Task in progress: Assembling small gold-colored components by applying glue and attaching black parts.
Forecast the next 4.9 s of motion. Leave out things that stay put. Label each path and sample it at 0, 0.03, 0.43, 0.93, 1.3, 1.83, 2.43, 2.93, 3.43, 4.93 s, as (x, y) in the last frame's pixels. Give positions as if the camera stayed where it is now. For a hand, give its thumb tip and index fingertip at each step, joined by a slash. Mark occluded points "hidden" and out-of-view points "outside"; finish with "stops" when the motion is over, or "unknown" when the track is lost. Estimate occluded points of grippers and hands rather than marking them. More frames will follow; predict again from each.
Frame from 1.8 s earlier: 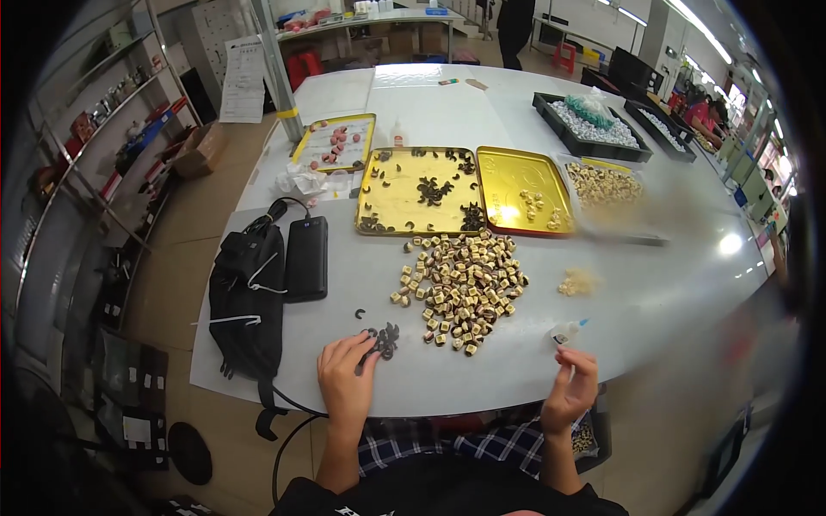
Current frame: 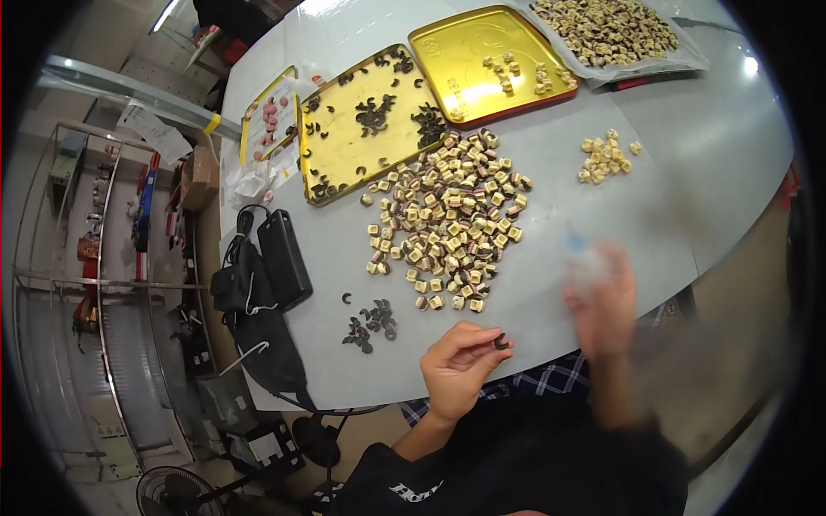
glue bottle with blue needle tip: (585, 264) (588, 265) (597, 272) (594, 281) (590, 279) (579, 293) (574, 295) (578, 293) (578, 291) (581, 260)
right hand: (596, 279)/(589, 247) (597, 277)/(591, 249) (620, 271)/(598, 242) (621, 270)/(591, 249) (623, 263)/(588, 247) (601, 290)/(578, 273) (593, 294)/(576, 277) (598, 290)/(582, 278) (610, 287)/(580, 270) (568, 283)/(584, 244)

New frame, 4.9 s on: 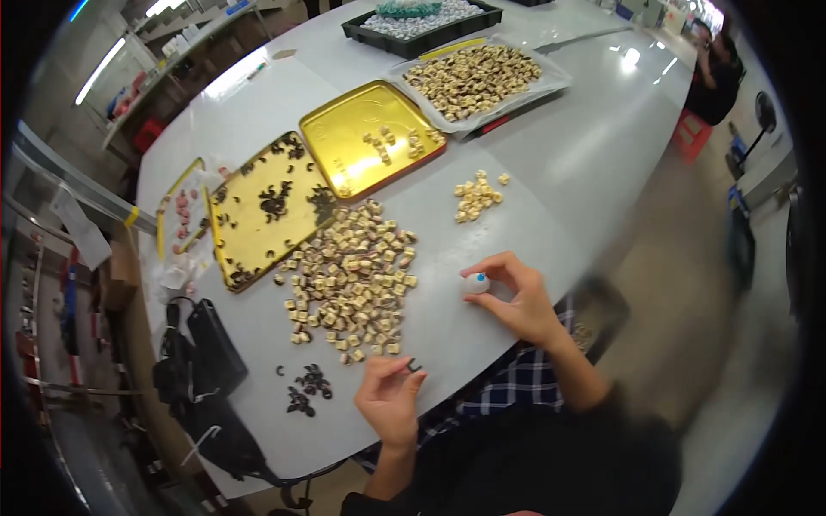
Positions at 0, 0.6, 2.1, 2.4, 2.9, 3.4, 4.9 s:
black C-shaped part: (413, 366) (411, 365) (426, 388) (435, 386) (443, 379) (443, 373) (402, 327)
small gold component: hidden hidden (443, 378) (443, 381) (451, 377) (450, 370) (405, 325)
left hand: (424, 371)/(406, 361) (426, 372)/(404, 358) (438, 402)/(418, 383) (448, 399)/(429, 379) (456, 393)/(431, 373) (454, 393)/(429, 370) (341, 402)/(322, 395)
right hand: (471, 306)/(475, 271) (517, 182)/(509, 171) (449, 386)/(432, 357) (448, 385)/(429, 353) (452, 378)/(427, 356) (452, 375)/(429, 348) (449, 321)/(442, 303)

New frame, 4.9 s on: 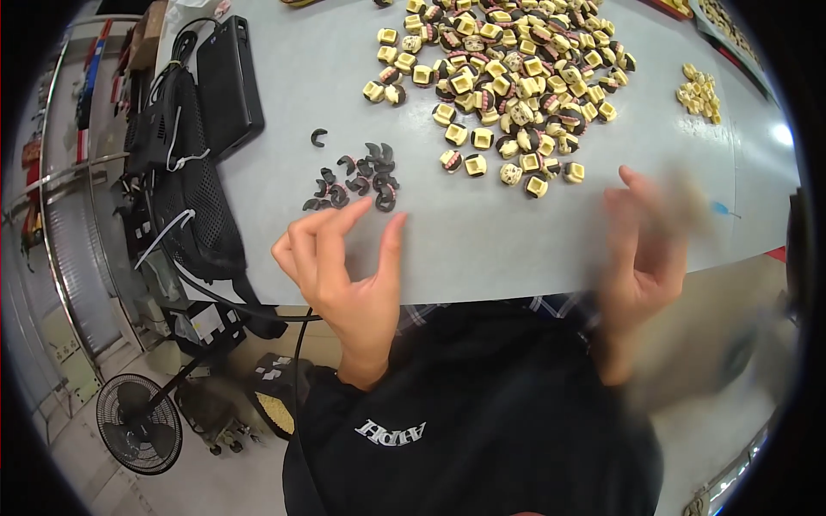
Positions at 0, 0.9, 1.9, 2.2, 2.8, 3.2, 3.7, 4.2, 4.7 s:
glue bottle with blue needle tip: (678, 204) (675, 189) (656, 239) (650, 240) (651, 240) (648, 239) (697, 230) (671, 191) (671, 192)
black C-shaped part: hidden (500, 251) (521, 263) (522, 265) (524, 269) (528, 266) (511, 257) stops
left hand: (392, 223)/(369, 204) (502, 254)/(495, 230) (515, 260)/(525, 240) (524, 272)/(529, 245) (521, 279)/(529, 245) (528, 280)/(530, 248) (523, 277)/(515, 241) (517, 274)/(507, 239) (519, 267)/(508, 236)
right hand: (619, 208)/(639, 183) (665, 199)/(698, 176) (695, 253)/(649, 203) (687, 255)/(643, 195) (687, 254)/(644, 195) (687, 258)/(644, 197) (712, 259)/(699, 200) (649, 207)/(685, 171) (689, 114)/(691, 95)

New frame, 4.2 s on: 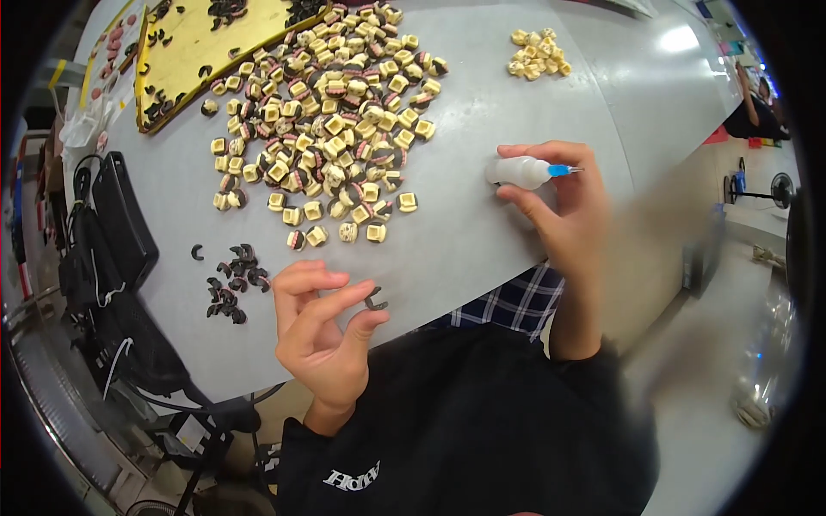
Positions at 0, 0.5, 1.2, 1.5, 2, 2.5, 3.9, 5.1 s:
black C-shaped part: (373, 299) (377, 297) (388, 308) (394, 307) (385, 331) (399, 323) hidden hidden
small gold component: hidden hidden (438, 297) (409, 300) (396, 331) (407, 326) (410, 311) (414, 317)
left hand: (395, 313)/(369, 288) (395, 306)/(369, 285) (403, 316)/(380, 293) (405, 314)/(385, 293) (394, 333)/(384, 326) (403, 331)/(394, 324) (398, 320)/(399, 311) (413, 326)/(400, 311)
right hand: (513, 193)/(536, 141) (532, 80)/(526, 62) (442, 312)/(439, 283) (421, 306)/(405, 283) (409, 333)/(384, 298) (415, 333)/(402, 279) (410, 341)/(388, 284) (416, 341)/(400, 276)

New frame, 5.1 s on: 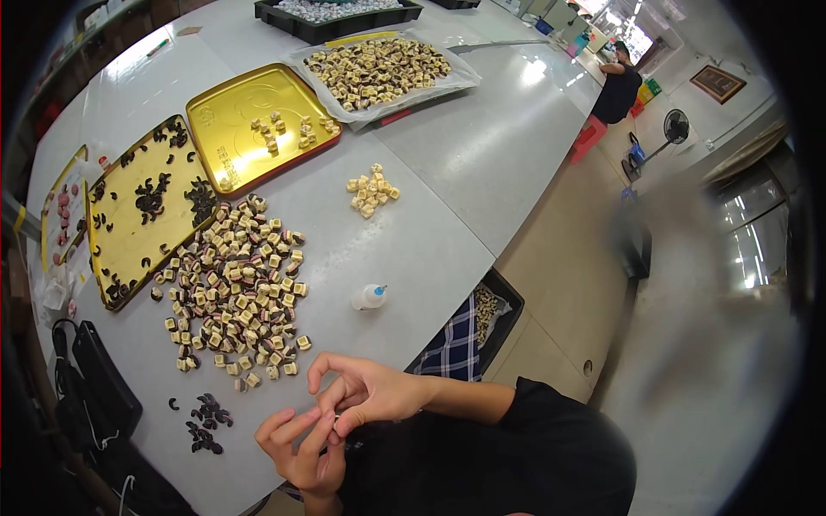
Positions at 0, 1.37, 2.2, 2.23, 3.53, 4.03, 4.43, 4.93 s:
left hand: (341, 426)/(325, 417) (349, 425)/(338, 414) (346, 425)/(335, 412) (346, 425)/(335, 413) (338, 429)/(324, 426) (330, 435)/(319, 436) unknown
right hand: (340, 433)/(315, 393) (342, 437)/(320, 410) (341, 435)/(323, 412) (341, 435)/(323, 412) (345, 437)/(315, 405) (345, 434)/(315, 411) (345, 437)/(320, 428) (343, 433)/(318, 424)

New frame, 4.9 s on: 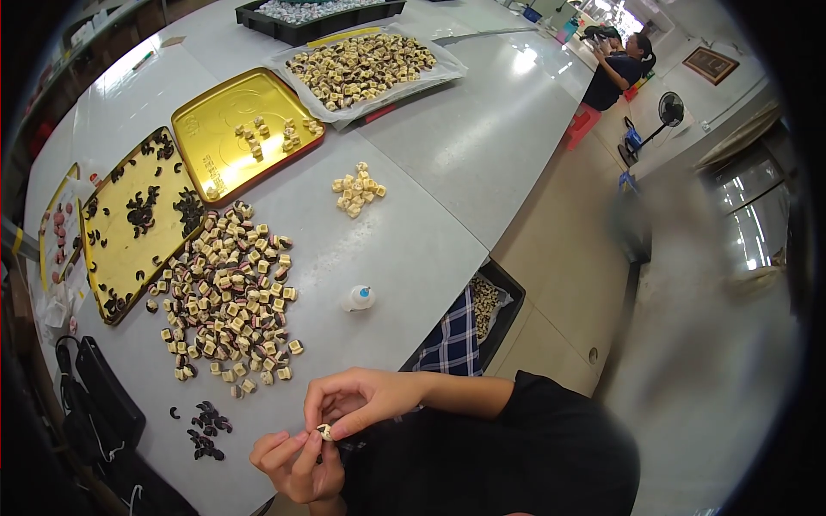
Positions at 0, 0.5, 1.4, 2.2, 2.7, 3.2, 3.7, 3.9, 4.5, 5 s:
black C-shaped part: (320, 431) (320, 430) (310, 381) hidden hidden hidden hidden hidden hidden hidden
small gold component: (325, 432) (325, 429) (307, 373) hidden hidden hidden hidden hidden hidden hidden
black C-shaped part: hidden hidden hidden hidden hidden (244, 429) (263, 404) (271, 412) (273, 421) (289, 430)
left hand: (326, 438)/(313, 437) (324, 439)/(315, 437) (234, 465)/(215, 460) (235, 426)/(222, 421) (223, 450)/(214, 441) (253, 430)/(237, 423) (269, 419)/(259, 412) (276, 421)/(264, 416) (289, 424)/(265, 419) (307, 438)/(281, 432)
right hand: (338, 437)/(313, 429) (334, 431)/(315, 419) (310, 366)/(306, 368) (369, 361)/(370, 351) (420, 316)/(442, 296) (369, 308)/(379, 269) (367, 312)/(368, 286) unknown

